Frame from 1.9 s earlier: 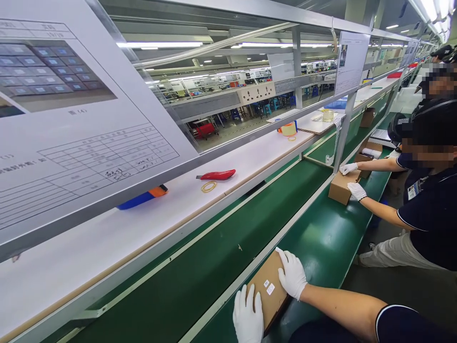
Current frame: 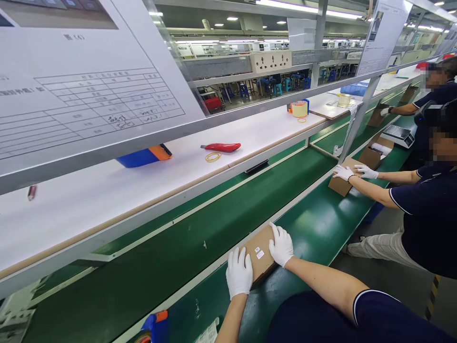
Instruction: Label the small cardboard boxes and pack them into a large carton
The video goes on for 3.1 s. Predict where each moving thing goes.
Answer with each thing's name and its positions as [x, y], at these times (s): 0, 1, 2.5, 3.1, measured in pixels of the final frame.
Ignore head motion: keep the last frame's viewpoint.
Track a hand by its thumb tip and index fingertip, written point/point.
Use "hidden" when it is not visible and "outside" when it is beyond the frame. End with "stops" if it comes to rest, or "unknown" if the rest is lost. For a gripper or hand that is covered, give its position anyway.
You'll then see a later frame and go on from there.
small cardboard box with white labels: [345, 177] [345, 177] [287, 285] [283, 282]
left hand: [246, 256]/[245, 248] [244, 251]/[244, 243] [260, 290]/[246, 286] [254, 297]/[245, 286]
right hand: [273, 241]/[273, 222] [289, 231]/[290, 215] [290, 261]/[297, 241] [285, 270]/[286, 273]

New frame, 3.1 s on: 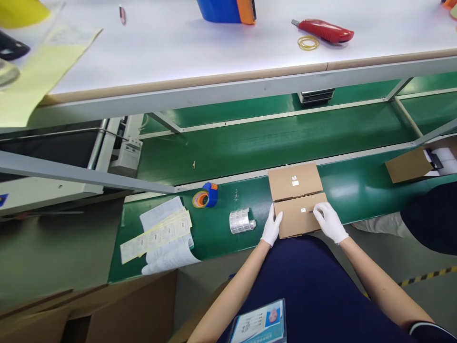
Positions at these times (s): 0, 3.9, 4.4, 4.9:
small cardboard box with white labels: [295, 181] outside stops
small cardboard box with white labels: [301, 215] outside outside outside
left hand: [281, 213]/[273, 201] outside outside outside
right hand: [316, 210]/[314, 212] outside outside/[188, 329] outside

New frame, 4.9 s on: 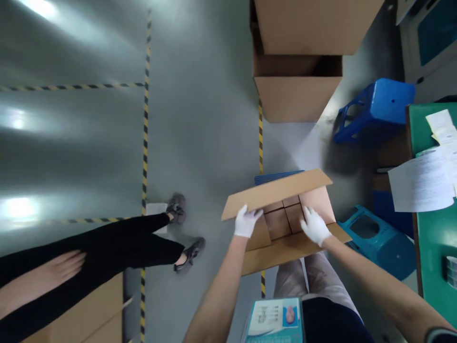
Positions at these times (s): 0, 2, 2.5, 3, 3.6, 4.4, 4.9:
large cardboard carton: [284, 221] [285, 208] [272, 208] [267, 214] [250, 223] [255, 220] [262, 213]
blue and orange tape dispenser: hidden hidden [280, 217] [250, 215] [248, 221] stops
left hand: [247, 203]/[254, 201] [286, 217]/[281, 206] [270, 213]/[255, 207] [256, 233]/[258, 227] [224, 227]/[232, 225] [221, 222]/[224, 220] [230, 214]/[233, 213]

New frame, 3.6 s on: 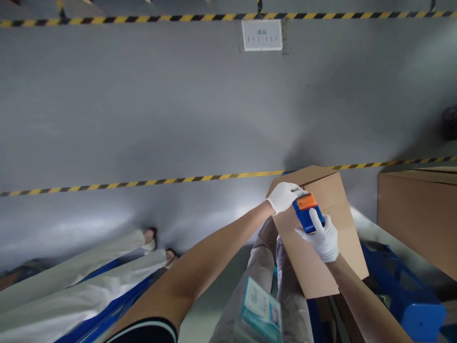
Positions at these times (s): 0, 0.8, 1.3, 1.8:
blue and orange tape dispenser: [308, 213] [311, 208] [309, 211] [339, 287]
left hand: [308, 192]/[306, 196] [301, 173]/[298, 173] [308, 181]/[304, 180] [326, 177]/[311, 169]
right hand: [300, 226]/[312, 209] [304, 223]/[312, 202] [304, 222]/[311, 201] [335, 300]/[339, 280]

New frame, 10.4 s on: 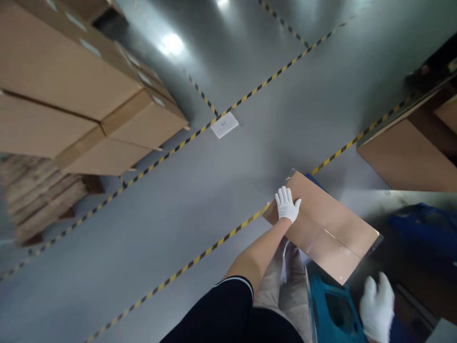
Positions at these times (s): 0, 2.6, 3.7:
large cardboard carton: [321, 227] [327, 236] [331, 244]
left hand: [302, 200]/[291, 188] [351, 228]/[348, 216] [366, 240]/[363, 231]
right hand: [365, 270]/[373, 256] [323, 265]/[317, 261] [334, 265]/[333, 265]

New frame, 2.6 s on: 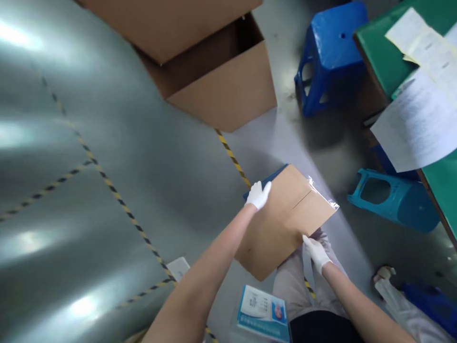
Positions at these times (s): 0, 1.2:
large cardboard carton: [284, 219] [296, 213]
left hand: [281, 190]/[274, 182] [300, 170]/[293, 166]
right hand: [309, 234]/[308, 231] [320, 205]/[322, 201]

